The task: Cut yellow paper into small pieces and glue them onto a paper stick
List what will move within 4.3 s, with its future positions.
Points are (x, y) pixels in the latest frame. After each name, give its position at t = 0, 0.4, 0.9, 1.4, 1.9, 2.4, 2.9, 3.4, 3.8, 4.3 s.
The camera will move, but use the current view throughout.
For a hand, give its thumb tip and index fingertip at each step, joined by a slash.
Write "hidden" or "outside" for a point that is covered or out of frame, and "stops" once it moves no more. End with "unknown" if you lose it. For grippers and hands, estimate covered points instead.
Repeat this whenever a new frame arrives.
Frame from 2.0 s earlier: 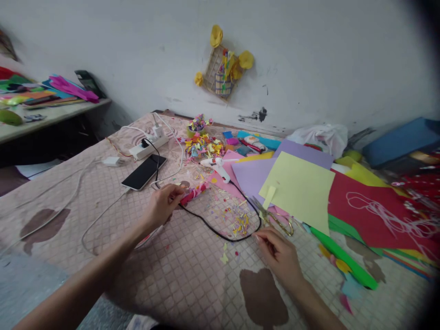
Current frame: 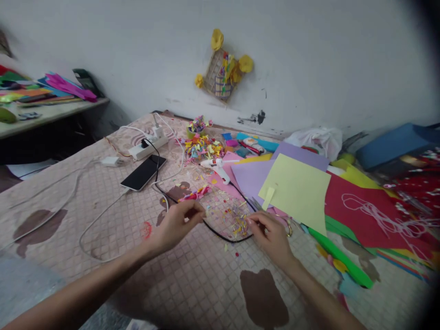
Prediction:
white hot glue gun: (216, 166) (215, 165) (226, 166) (223, 184) (224, 185) (224, 186) (231, 186) (234, 175) stops
small yellow paper piece: (204, 212) (197, 183) (195, 178) (197, 180) (197, 180) (197, 181) (184, 191) (178, 201) (175, 203) (174, 198)
left hand: (204, 215)/(205, 218) (198, 184)/(196, 188) (195, 178)/(193, 183) (195, 178)/(194, 182) (197, 180)/(196, 183) (196, 180)/(194, 183) (184, 194)/(183, 196) (177, 205)/(176, 208) (174, 206)/(174, 208) (172, 204)/(175, 205)
right hand: (250, 220)/(246, 222) (217, 177)/(220, 172) (227, 178)/(224, 174) (226, 195)/(225, 198) (226, 196)/(226, 200) (226, 197)/(225, 197) (231, 197)/(227, 193) (234, 184)/(234, 180) (228, 200)/(228, 199) (190, 201)/(183, 197)

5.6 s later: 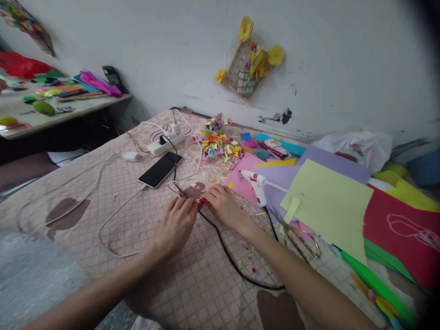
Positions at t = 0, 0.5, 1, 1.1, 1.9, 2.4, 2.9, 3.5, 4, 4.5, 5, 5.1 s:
small yellow paper piece: (240, 264) (240, 264) (240, 264) (240, 264) (240, 264) (240, 263) (243, 254) (245, 242) (249, 243) (227, 225) (213, 201) (212, 197)
left hand: (195, 212)/(199, 207) (192, 204)/(195, 202) (196, 207)/(197, 206) (195, 207)/(198, 206) (229, 254)/(232, 257) (244, 268)/(239, 268) (243, 267)/(244, 272) (244, 245)/(245, 247) (246, 248)/(250, 250) (231, 229)/(226, 231) (213, 203)/(210, 205) (211, 199)/(209, 201)
right hand: (206, 204)/(202, 200) (208, 203)/(202, 200) (207, 204)/(202, 200) (207, 204)/(202, 200) (249, 209)/(241, 201) (273, 243)/(264, 236) (271, 244)/(263, 239) (255, 250)/(248, 248) (257, 247)/(252, 251) (264, 203)/(269, 194) (258, 194)/(255, 186) (257, 201)/(253, 192)

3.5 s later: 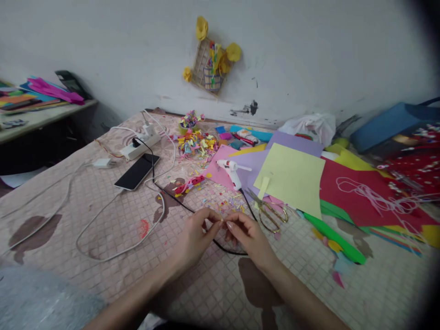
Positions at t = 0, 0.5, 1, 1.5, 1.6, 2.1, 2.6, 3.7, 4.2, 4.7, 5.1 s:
white hot glue gun: (230, 169) (230, 169) (230, 167) (231, 165) (229, 170) (219, 186) (218, 186) (219, 187) (232, 169) (228, 168) (228, 168)
small yellow paper piece: (223, 221) (226, 220) (205, 209) (190, 191) (188, 187) (185, 185) (184, 185) (184, 186) (169, 185) (172, 184) (173, 187)
left hand: (220, 222)/(221, 224) (221, 224)/(225, 225) (206, 211)/(203, 214) (188, 191)/(186, 195) (186, 189)/(185, 192) (184, 186)/(184, 188) (183, 187)/(182, 190) (183, 187)/(183, 190) (167, 190)/(169, 192) stops
right hand: (228, 223)/(224, 224) (230, 221)/(227, 225) (238, 185)/(241, 177) (230, 178)/(228, 172) (229, 184)/(226, 177) (221, 198)/(219, 201) (220, 198)/(221, 203) (222, 199)/(223, 203) (233, 180)/(233, 173) (227, 191)/(225, 187) (192, 196)/(180, 185)

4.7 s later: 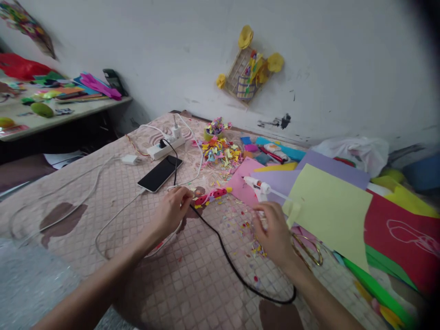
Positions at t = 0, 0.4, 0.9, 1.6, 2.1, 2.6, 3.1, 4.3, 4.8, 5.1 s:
small yellow paper piece: (195, 194) (194, 197) (197, 202) stops
left hand: (190, 198)/(191, 201) (190, 199)/(191, 201) (193, 205)/(195, 207) (195, 204)/(197, 207) (197, 203)/(197, 208) (198, 203)/(198, 208) (199, 204)/(203, 205) (184, 211)/(185, 211) (181, 218)/(179, 219) (209, 255)/(205, 263)
right hand: (255, 214)/(253, 209) (213, 211)/(203, 197) (214, 215)/(204, 201) (214, 216)/(204, 202) (213, 216)/(205, 202) (213, 216)/(205, 202) (213, 216)/(205, 202) (213, 215)/(204, 200) (222, 218)/(213, 202) (266, 246)/(258, 234)

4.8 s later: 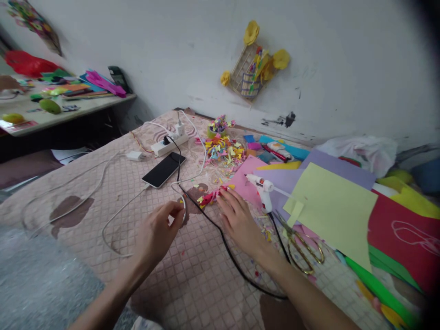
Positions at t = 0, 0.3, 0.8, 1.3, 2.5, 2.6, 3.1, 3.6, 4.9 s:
pale yellow paper sheet: (333, 209) (333, 209) (333, 209) (333, 209) (333, 209) (333, 209) (333, 209) (333, 209) (343, 220)
left hand: (184, 213)/(183, 214) (211, 249)/(207, 257) (295, 294)/(283, 285) (298, 327)/(286, 321) (275, 283)/(273, 288) (275, 284)/(271, 290) (275, 291)/(271, 292) (278, 302)/(272, 302) (283, 295)/(276, 293)
right hand: (225, 214)/(216, 198) (268, 243)/(260, 231) (343, 254)/(332, 259) (373, 258)/(358, 262) (320, 244)/(313, 240) (316, 242)/(308, 237) (337, 250)/(336, 237) (328, 238)/(319, 228) (360, 262)/(353, 250)

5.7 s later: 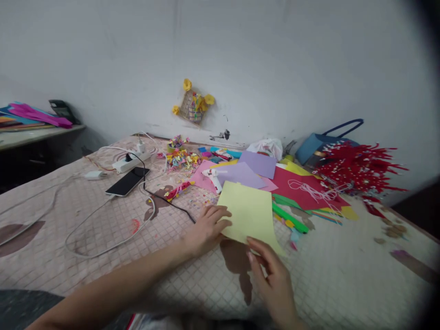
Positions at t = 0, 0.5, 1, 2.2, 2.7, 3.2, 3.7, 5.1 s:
pale yellow paper sheet: (247, 214) (236, 231) (235, 227) stops
left hand: (226, 232)/(233, 225) (206, 260)/(210, 264) (206, 243)/(206, 241) (204, 240)/(203, 226) (203, 242)/(203, 227) (203, 244)/(203, 230) (202, 244)/(202, 225) (217, 275)/(235, 265)
right hand: (254, 256)/(250, 241) (274, 274)/(266, 271) (269, 262)/(270, 267) (265, 255)/(272, 268) (264, 257)/(267, 257) (266, 258)/(268, 244) (268, 259)/(267, 243) (228, 295)/(229, 258)

